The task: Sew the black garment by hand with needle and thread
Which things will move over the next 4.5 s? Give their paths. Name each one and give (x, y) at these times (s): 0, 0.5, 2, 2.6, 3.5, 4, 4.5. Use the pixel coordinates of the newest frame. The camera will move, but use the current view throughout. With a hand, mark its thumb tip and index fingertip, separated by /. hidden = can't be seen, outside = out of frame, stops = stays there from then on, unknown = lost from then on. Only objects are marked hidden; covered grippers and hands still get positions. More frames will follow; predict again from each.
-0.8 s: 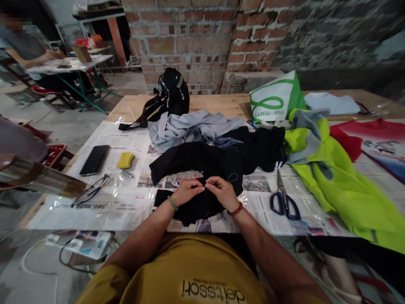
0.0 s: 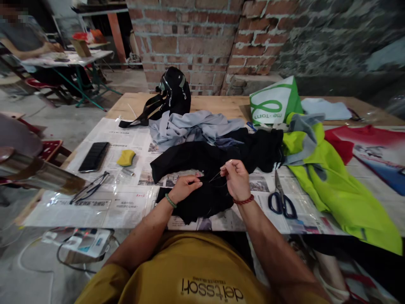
sewing needle with thread: (221, 171) (246, 163) (359, 165) (349, 160) (226, 173) (230, 169) (212, 188)
left hand: (203, 183)/(201, 186) (198, 186)/(199, 185) (195, 190)/(203, 182) (195, 190)/(204, 183) (195, 190)/(203, 183) (200, 187)/(200, 189) (200, 185)/(200, 185)
right hand: (226, 163)/(227, 165) (263, 156)/(262, 155) (404, 177)/(401, 174) (374, 161)/(368, 157) (228, 171)/(227, 170) (234, 167)/(233, 167) (215, 190)/(211, 188)

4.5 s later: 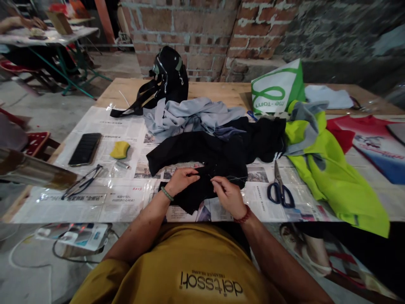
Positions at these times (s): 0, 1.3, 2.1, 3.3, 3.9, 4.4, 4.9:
left hand: (199, 177)/(199, 177) (201, 180)/(205, 181) (202, 180)/(207, 180) (204, 179)/(207, 178) (205, 181)/(208, 179) (206, 182)/(209, 183) (207, 181)/(206, 185)
right hand: (215, 183)/(211, 181) (209, 185)/(205, 184) (210, 185)/(207, 180) (214, 176)/(214, 171) (210, 178)/(207, 178) (212, 177)/(210, 177) (211, 172)/(210, 174)

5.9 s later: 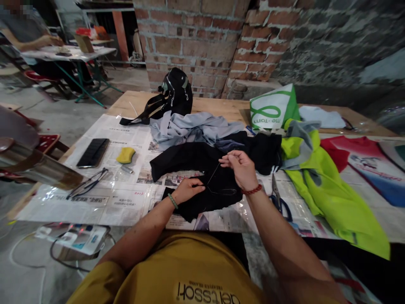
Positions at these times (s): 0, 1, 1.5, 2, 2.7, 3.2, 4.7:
sewing needle with thread: (223, 158) (288, 106) (318, 85) (338, 82) (207, 174) (205, 179) (204, 189)
right hand: (229, 155)/(229, 154) (300, 105)/(302, 101) (333, 82)/(331, 78) (349, 84)/(344, 79) (213, 174)/(206, 175) (211, 180)/(204, 181) (205, 182)/(207, 186)

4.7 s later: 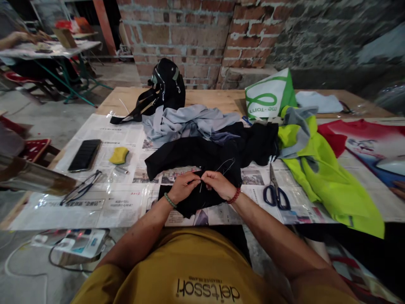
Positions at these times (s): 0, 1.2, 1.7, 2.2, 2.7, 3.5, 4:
sewing needle with thread: (201, 185) (204, 181) (206, 181) (207, 181) (215, 173) (253, 154) (275, 139)
right hand: (201, 178)/(204, 182) (207, 182)/(203, 181) (210, 178)/(209, 178) (207, 179)/(207, 180) (219, 170)/(218, 172) (263, 150)/(262, 151) (288, 135)/(289, 137)

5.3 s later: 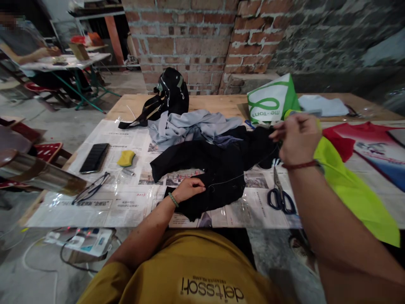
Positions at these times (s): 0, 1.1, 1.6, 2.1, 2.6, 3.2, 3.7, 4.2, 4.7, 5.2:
sewing needle with thread: (279, 127) (205, 190) (205, 190) (207, 189) (206, 189) (203, 185) (203, 181) (204, 181) (206, 176) (206, 180)
right hand: (287, 120)/(288, 121) (207, 194)/(204, 197) (208, 193)/(205, 195) (208, 193)/(205, 193) (209, 192)/(205, 190) (207, 187)/(205, 184) (205, 177)/(203, 180) (205, 179)/(204, 181) (210, 174)/(206, 174) (209, 177)/(208, 179)

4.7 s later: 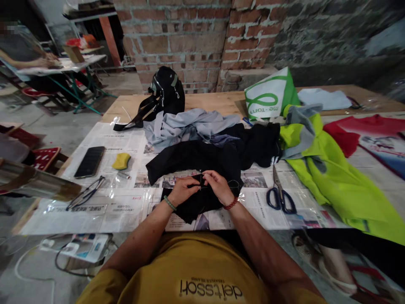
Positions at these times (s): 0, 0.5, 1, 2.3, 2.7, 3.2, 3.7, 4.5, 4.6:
sewing needle with thread: (202, 177) (202, 181) (206, 179) (224, 156) (251, 121) (273, 100) (310, 67) (204, 170) (204, 174)
right hand: (205, 175)/(202, 175) (204, 178)/(204, 180) (207, 176)/(208, 177) (230, 151)/(230, 151) (256, 113)/(257, 116) (277, 93)/(282, 93) (319, 55)/(330, 50) (207, 169)/(203, 168) (206, 175)/(201, 174)

